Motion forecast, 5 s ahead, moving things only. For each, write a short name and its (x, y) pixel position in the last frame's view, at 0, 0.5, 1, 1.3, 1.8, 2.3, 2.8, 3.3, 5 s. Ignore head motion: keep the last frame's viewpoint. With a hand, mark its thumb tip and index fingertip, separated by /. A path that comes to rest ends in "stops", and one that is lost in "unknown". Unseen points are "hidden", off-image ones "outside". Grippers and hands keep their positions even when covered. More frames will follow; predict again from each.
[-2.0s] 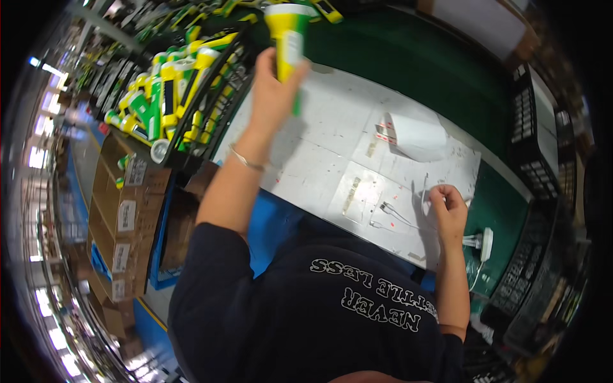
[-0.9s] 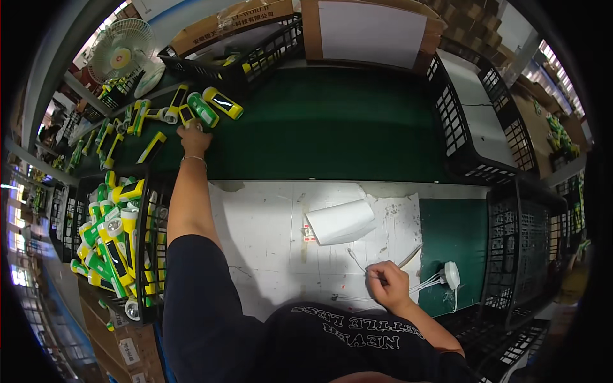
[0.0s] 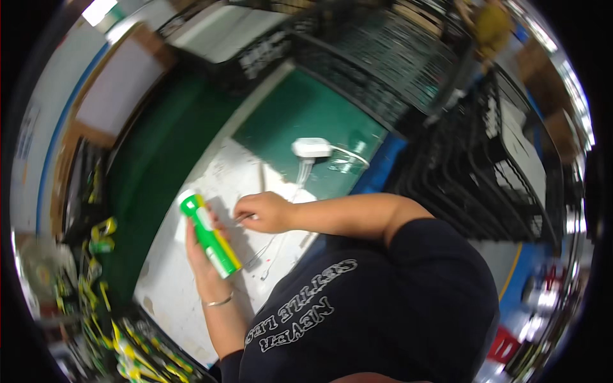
green and yellow flashlight: (209, 235) (212, 233) (208, 237) (214, 236) (218, 240) (211, 254) (218, 240) (215, 231) hidden
green and yellow flashlight: (101, 246) (101, 246) (101, 246) (101, 246) (101, 246) (101, 246) (101, 246) (101, 246) (109, 235)
white charging cable: (242, 216) (242, 208) (239, 234) (239, 234) (239, 234) (237, 215) (231, 218) (236, 213) (252, 224)
thin metal pick: (246, 217) (241, 219) (236, 221) (232, 222) (232, 214) (231, 207) (231, 200) (234, 195) (264, 218)
left hand: (188, 217)/(205, 205) (192, 219)/(213, 212) (182, 225)/(199, 211) (201, 220)/(205, 211) (228, 262)/(212, 243) (227, 273)/(215, 241) (238, 260)/(212, 227) (237, 253)/(203, 224) (123, 232)/(115, 241)
right hand: (246, 221)/(243, 216) (245, 212)/(245, 209) (265, 265)/(267, 260) (234, 247)/(246, 230) (243, 226)/(216, 203) (233, 221)/(228, 206) (229, 221)/(232, 217) (232, 218)/(239, 216) (257, 220)/(255, 219)

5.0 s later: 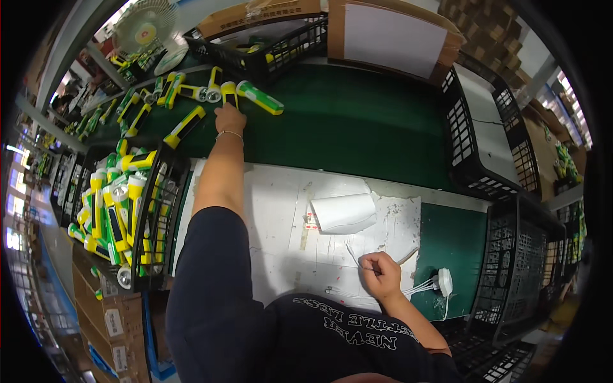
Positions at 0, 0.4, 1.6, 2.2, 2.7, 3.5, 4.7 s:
green and yellow flashlight: (229, 96) (248, 144) (347, 249) (338, 255) (340, 266) (320, 273) (343, 260)
white charging cable: (356, 260) (359, 255) (369, 258) (362, 277) (362, 277) (355, 249) (359, 263)
thin metal pick: (370, 269) hidden (384, 267) hidden hidden hidden (369, 254)
left hand: (245, 113)/(230, 107) (238, 135)/(262, 137) (348, 218)/(358, 229) (335, 219)/(350, 222) (356, 254)/(350, 236) (325, 280)/(324, 253) (339, 269)/(337, 240)
right hand: (363, 264)/(364, 262) (369, 261)/(368, 258) (373, 263)/(377, 262) (338, 321)/(345, 318) (368, 256)/(383, 264) (348, 249)/(356, 237) (356, 264)/(357, 262)

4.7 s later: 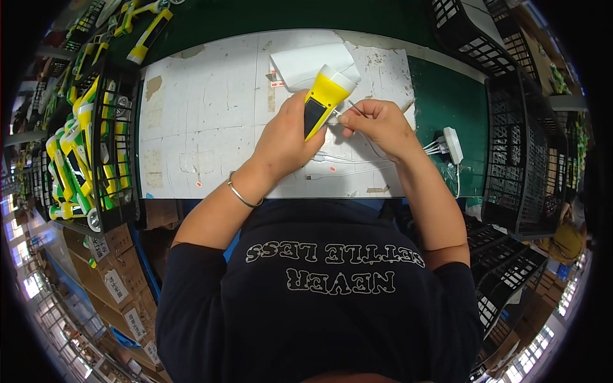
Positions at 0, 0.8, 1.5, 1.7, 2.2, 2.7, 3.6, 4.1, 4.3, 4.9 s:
green and yellow flashlight: (321, 105) (322, 113) (187, 66) (69, 112) (59, 155) (62, 136) hidden hidden hidden hidden
green and yellow flashlight: outside outside outside outside outside outside outside outside outside (288, 18)
white charging cable: (345, 121) (349, 115) (367, 122) (351, 130) stops
left hand: (321, 130)/(312, 94) (333, 133)/(317, 98) (214, 79)/(166, 52) (83, 107)/(63, 114) (82, 162)/(59, 152) (70, 148)/(57, 139) (77, 157)/(57, 153) (58, 149)/(46, 136) (76, 108)/(64, 86) outside/(303, 8)
right hand: (342, 121)/(342, 121) (347, 112)/(344, 115) (361, 119)/(360, 116) (365, 107)/(361, 98) (369, 107)/(366, 101) (350, 94)/(349, 84) (334, 85)/(333, 75) (309, 5)/outside outside (341, 73)/(357, 50)

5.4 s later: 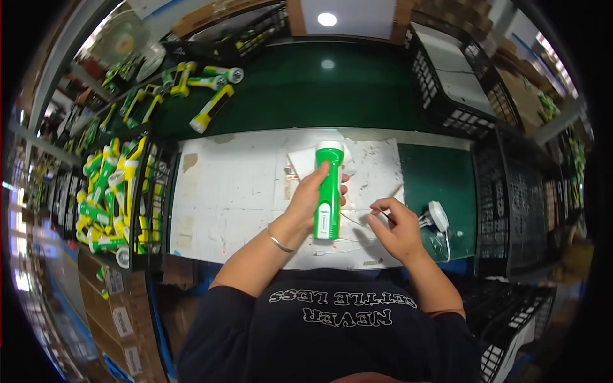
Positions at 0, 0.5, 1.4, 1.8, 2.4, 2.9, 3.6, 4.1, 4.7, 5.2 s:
green and yellow flashlight: (328, 190) (336, 197) (323, 216) (327, 210) (309, 195) (329, 193) (336, 190) (112, 162) hidden hidden
green and yellow flashlight: (212, 108) (212, 108) (212, 108) (212, 108) (212, 108) (212, 108) (212, 108) (212, 108) (212, 108) (259, 127)
white charging cable: (354, 221) (354, 221) (354, 221) (354, 221) (340, 198) (348, 202) (353, 200) (357, 207) (344, 213) (343, 210)
thin metal pick: (385, 214) (383, 204) (377, 185) (364, 189) (346, 194) (357, 192) (359, 194) (361, 200) stops
left hand: (326, 165)/(342, 174) (340, 173)/(347, 175) (343, 210)/(340, 191) (291, 234)/(296, 213) (312, 222)/(303, 195) (324, 219)/(313, 187) (331, 216)/(322, 184) (135, 172)/(120, 172) (217, 126)/(200, 109) (234, 102)/(243, 91)
right hand: (370, 221)/(376, 210) (353, 225)/(357, 221) (356, 204)/(364, 188) (364, 224)/(360, 184) (335, 200)/(336, 197) (346, 199)/(345, 198) (351, 198)/(351, 198) (361, 198)/(362, 195) (352, 205)/(354, 200) (351, 204)/(350, 199)

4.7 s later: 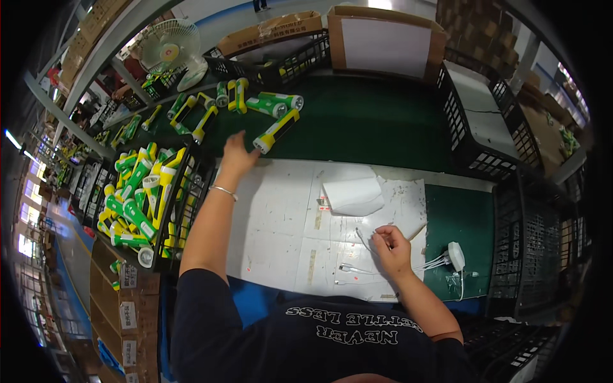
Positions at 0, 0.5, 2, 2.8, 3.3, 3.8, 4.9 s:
green and yellow flashlight: (277, 131) (296, 156) (362, 229) (365, 232) (351, 240) (345, 222) (359, 223)
white charging cable: (367, 245) (368, 242) hidden (385, 261) (385, 261) (365, 234) (375, 235)
thin metal pick: (385, 240) (385, 237) hidden hidden hidden (377, 229) (381, 227)
left hand: (254, 149)/(239, 131) (275, 130)/(283, 120) (364, 206)/(374, 212) (364, 249)/(363, 226) (334, 268)/(338, 242) (344, 251)/(336, 220) (352, 246)/(351, 217)
right hand: (375, 238)/(377, 233) (374, 237)/(374, 232) (369, 257)/(377, 257) (378, 242)/(384, 218) (369, 254)/(370, 219) (364, 235)/(367, 234) (373, 233)/(376, 238)

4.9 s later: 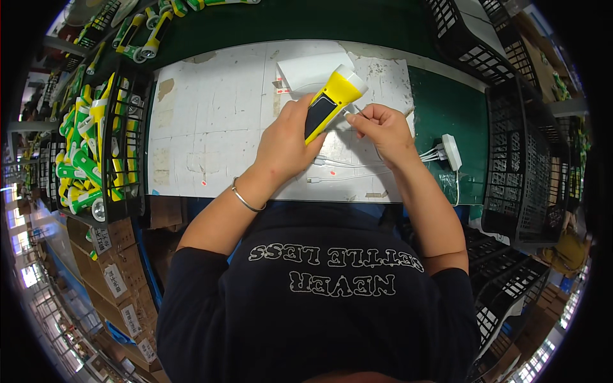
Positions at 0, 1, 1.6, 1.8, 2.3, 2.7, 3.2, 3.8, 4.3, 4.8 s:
green and yellow flashlight: (328, 105) (77, 119) hidden hidden hidden hidden hidden hidden hidden hidden
green and yellow flashlight: outside outside outside outside (303, 69) (320, 98) (319, 105) (317, 117) (315, 127) (304, 102)
white charging cable: (351, 119) (350, 116) (343, 122) (344, 117) (343, 116) (352, 124) (346, 125) (346, 125) (346, 125) (336, 108)
thin metal pick: (358, 109) hidden (362, 140) (365, 134) (370, 127) hidden hidden hidden hidden (348, 103)
left hand: (323, 135)/(317, 97) (81, 120)/(61, 128) (239, 5)/outside (228, 18)/(236, 4) (294, 50)/(315, 66) (318, 74)/(332, 85) (304, 73)/(328, 83) (335, 109)/(329, 97) (284, 160)/(285, 132) (311, 134)/(297, 103)
right hand: (348, 117)/(353, 124) (355, 121)/(359, 115) (347, 136)/(352, 132) (348, 132)/(353, 129) (353, 124)/(357, 122) (360, 126)/(362, 123) (334, 171)/(342, 169) (357, 109)/(369, 105) (352, 146)/(343, 95) (334, 109)/(339, 109)

